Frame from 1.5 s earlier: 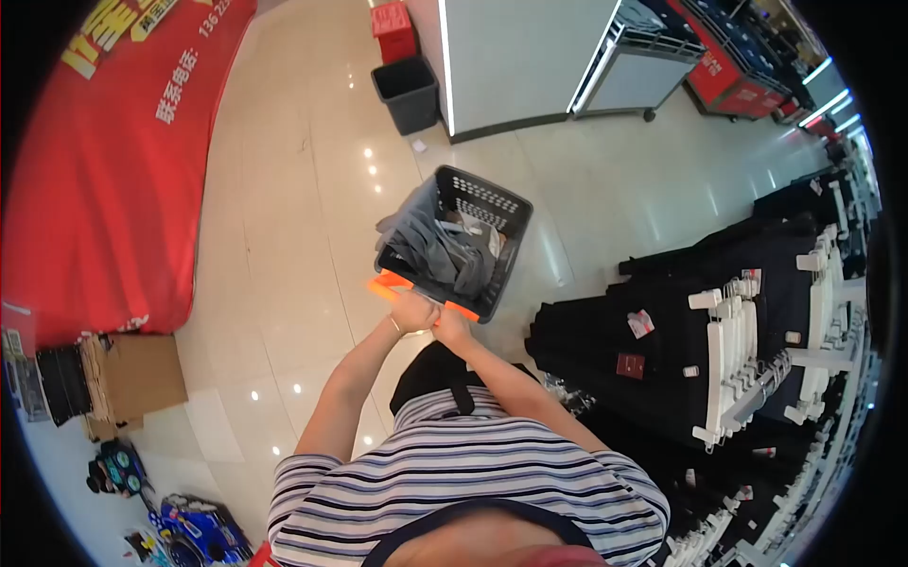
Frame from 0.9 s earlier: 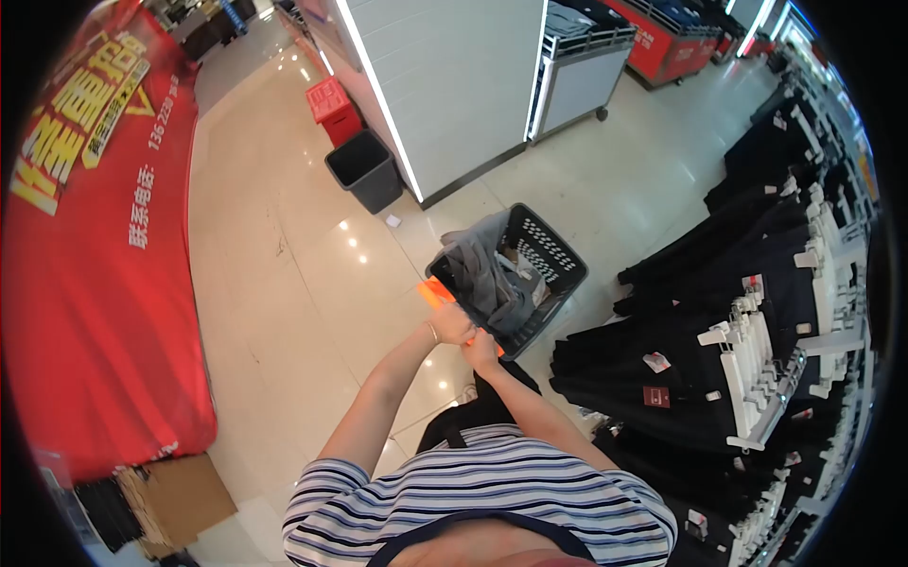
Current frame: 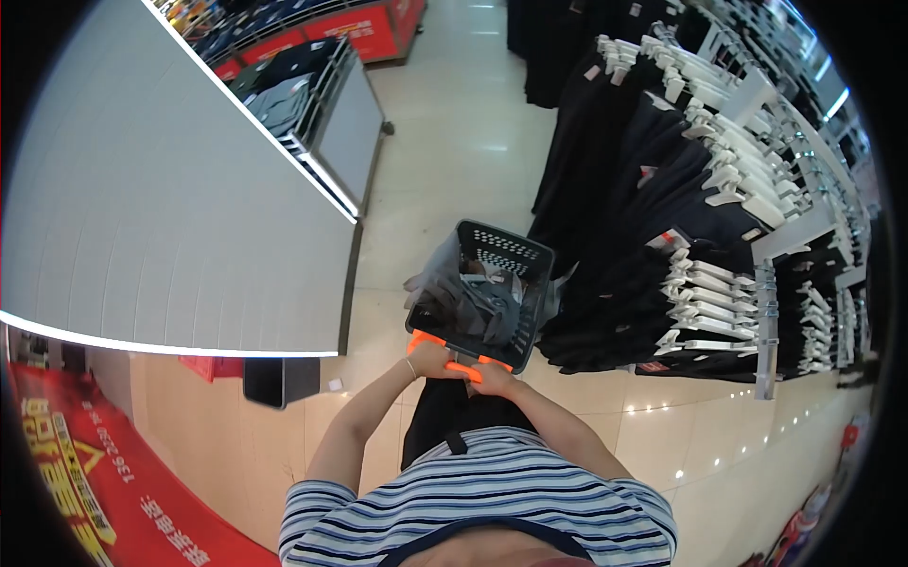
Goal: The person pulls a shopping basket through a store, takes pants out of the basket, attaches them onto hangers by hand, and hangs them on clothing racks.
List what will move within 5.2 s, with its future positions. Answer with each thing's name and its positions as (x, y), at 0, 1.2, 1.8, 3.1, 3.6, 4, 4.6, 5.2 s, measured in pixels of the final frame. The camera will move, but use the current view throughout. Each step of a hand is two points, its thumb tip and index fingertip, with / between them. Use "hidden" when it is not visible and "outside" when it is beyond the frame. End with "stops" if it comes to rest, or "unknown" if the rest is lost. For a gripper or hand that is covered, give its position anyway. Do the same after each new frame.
dark shopping basket with orange handle: (485, 293) (519, 133) (539, 94) (631, 93) (659, 101) (682, 112) (716, 123) (740, 135)
left hand: (461, 378)/(443, 364) (526, 177)/(504, 180) (526, 117)/(511, 115) (598, 85)/(597, 86) (632, 90)/(631, 92) (659, 101)/(658, 102) (701, 116)/(700, 117) (729, 127)/(728, 128)
right hand: (470, 382)/(472, 375) (524, 185)/(527, 185) (526, 130)/(531, 130) (606, 95)/(609, 98) (639, 100)/(642, 103) (667, 111)/(669, 114) (708, 126)/(710, 129) (735, 136)/(736, 138)

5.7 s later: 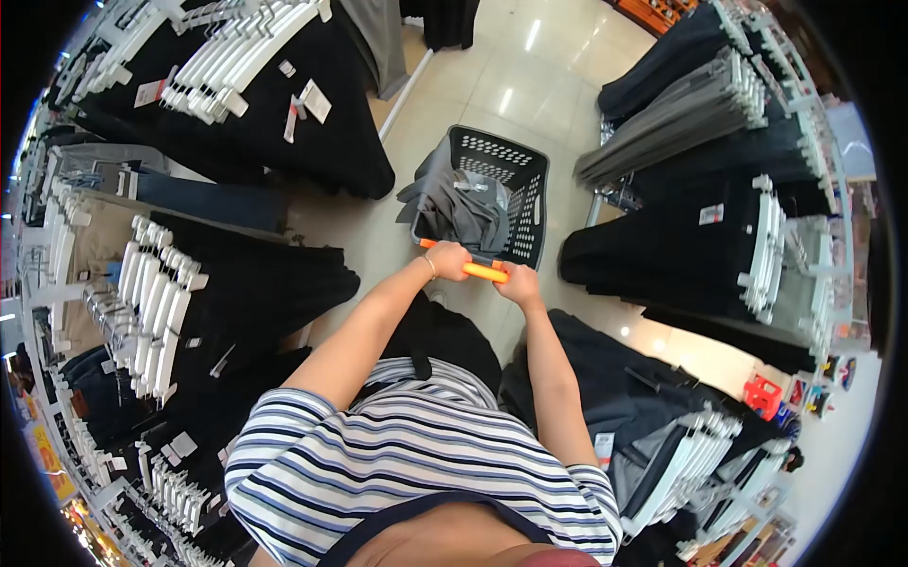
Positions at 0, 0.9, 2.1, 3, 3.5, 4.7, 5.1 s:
dark shopping basket with orange handle: (485, 196) (502, 102) (505, 67) (514, 41) stops
gray pants on white hanger: hidden hidden (474, 68) outside outside outside outside
left hand: (464, 275)/(461, 268) (506, 107)/(500, 105) (516, 52)/(502, 51) outside outside outside outside
right hand: (497, 278)/(503, 272) (532, 112)/(538, 110) (510, 83)/(509, 83) outside outside outside outside

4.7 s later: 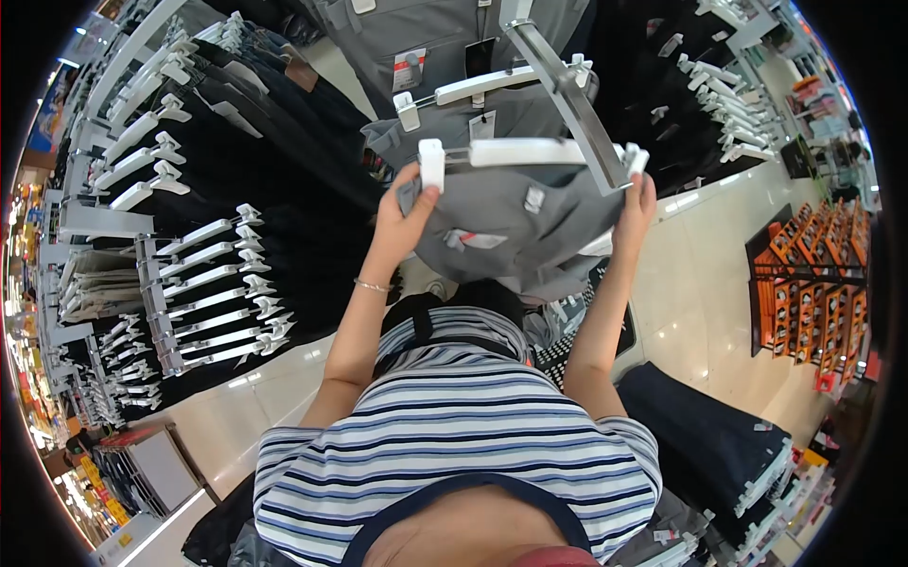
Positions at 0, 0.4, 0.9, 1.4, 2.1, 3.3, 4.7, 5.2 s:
gray pants on white hanger: (518, 213) (493, 185) (448, 177) (478, 183) (487, 162) stops
gray pants on white hanger: hidden hidden hidden hidden (568, 283) (639, 300) (575, 257) (648, 277)
left hand: (436, 187)/(432, 166) (428, 167)/(423, 160) (376, 188)/(379, 187) (428, 200)/(421, 196) (423, 197)/(417, 212) (519, 248)/(518, 258) (500, 321)/(514, 313) (500, 273)/(501, 258)
right hand: (636, 176)/(629, 170) (533, 158)/(543, 147) (399, 222)/(388, 227) (521, 204)/(526, 204) (562, 275)/(564, 276) (684, 324)/(679, 310) (653, 273)/(643, 257) (692, 333)/(700, 323)

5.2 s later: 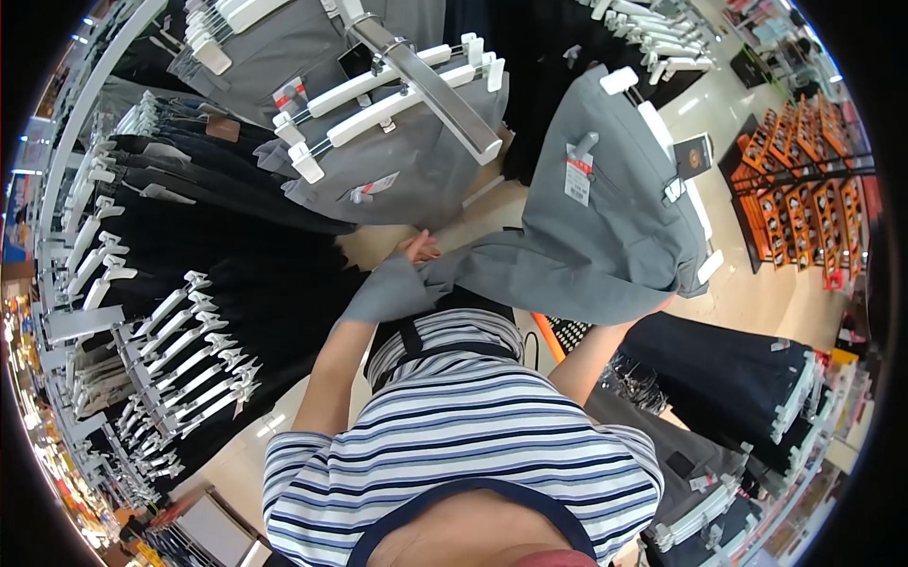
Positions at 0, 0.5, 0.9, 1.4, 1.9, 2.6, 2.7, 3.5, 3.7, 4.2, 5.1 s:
gray pants on white hanger: (603, 227) (596, 203) (590, 224) (547, 259) (432, 195) (413, 183) (413, 184) (407, 176) stops
gray pants on white hanger: hidden hidden hidden hidden hidden hidden hidden hidden hidden (553, 244) (583, 327)
left hand: (439, 267)/(438, 251) (460, 193)/(463, 176) (490, 191)/(488, 137) (445, 246)/(441, 216) (341, 217)/(335, 205) (349, 200)/(351, 202) (347, 202)/(350, 203) (369, 230)/(375, 236) (384, 241)/(391, 246) (398, 266)/(403, 271) (577, 266)/(583, 287)
right hand: (659, 277)/(667, 263) (664, 285)/(653, 246) (656, 275)/(652, 250) (625, 264)/(628, 247) (501, 138)/(504, 122) (473, 131)/(476, 127) (474, 138)/(474, 141) (510, 238)/(511, 234) (548, 254)/(544, 255) (539, 241)/(537, 246) (606, 381)/(595, 356)

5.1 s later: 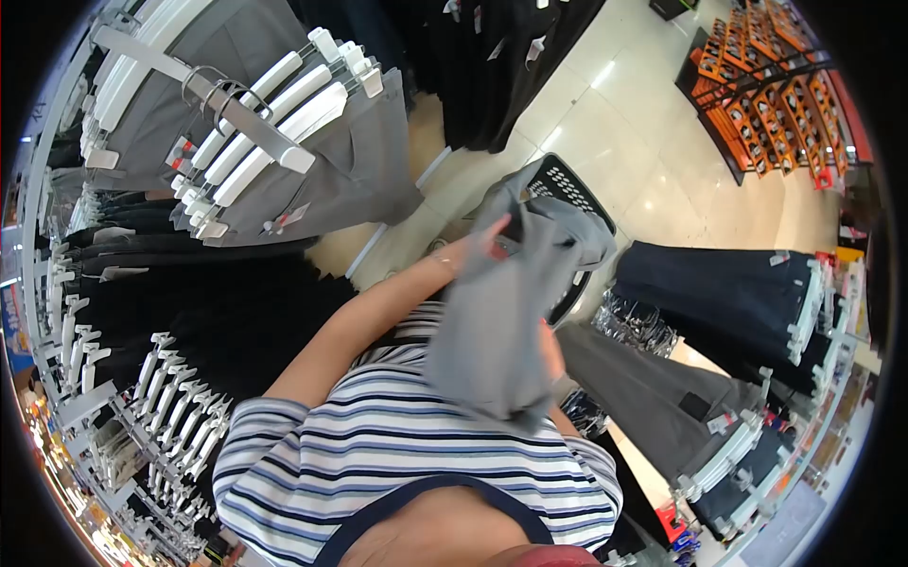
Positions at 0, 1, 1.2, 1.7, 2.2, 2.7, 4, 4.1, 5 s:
gray pants on white hanger: (511, 298) (492, 241) (501, 225) (476, 252) (469, 260) (452, 267) (322, 220) (322, 214) (333, 190)
left hand: (505, 227)/(521, 247) (360, 273)/(377, 253) (345, 277)/(352, 267) (337, 202)/(371, 193) (364, 265)/(364, 243) (353, 286)/(337, 250) (248, 249)/(250, 248) (245, 241)/(248, 242) (268, 233)/(276, 222)
right hand: (520, 365)/(501, 338) (557, 242)/(552, 220) (550, 212)/(541, 190) (507, 215)/(493, 200) (550, 244)/(536, 230) (577, 244)/(569, 236) (381, 100)/(378, 97) (379, 95)/(378, 91) (385, 128)/(385, 124)

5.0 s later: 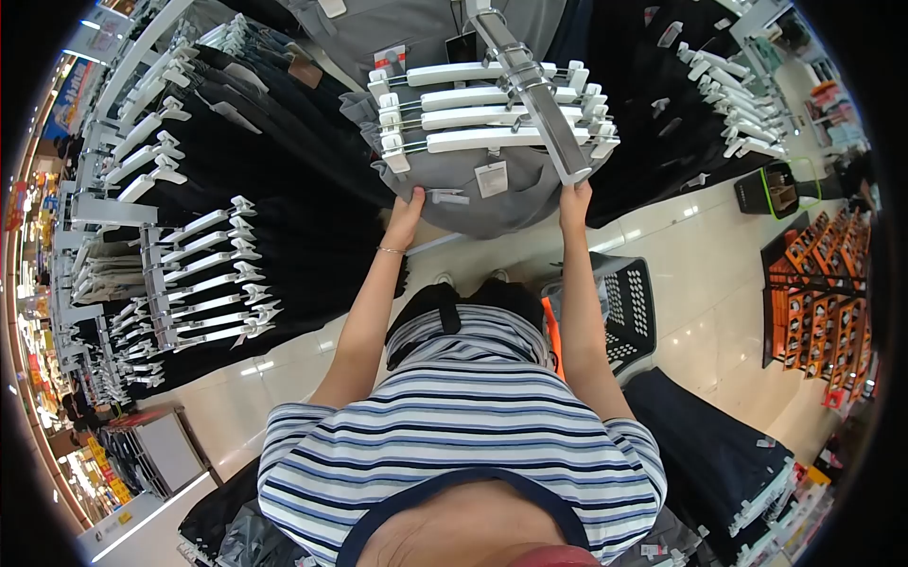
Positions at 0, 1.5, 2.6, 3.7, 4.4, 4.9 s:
gray pants on white hanger: (567, 291) (592, 287) (583, 325) (617, 310) (563, 311) (485, 286)
left hand: (415, 184)/(423, 179) (458, 265)/(460, 267) (653, 314)/(659, 319) (528, 230)/(531, 219) (499, 235)/(496, 220) (406, 238)/(398, 230)
right hand: (568, 169)/(564, 164) (589, 274)/(588, 279) (578, 344)/(566, 338) (665, 343)/(654, 320) (623, 318)/(603, 305) (586, 331)/(586, 304)

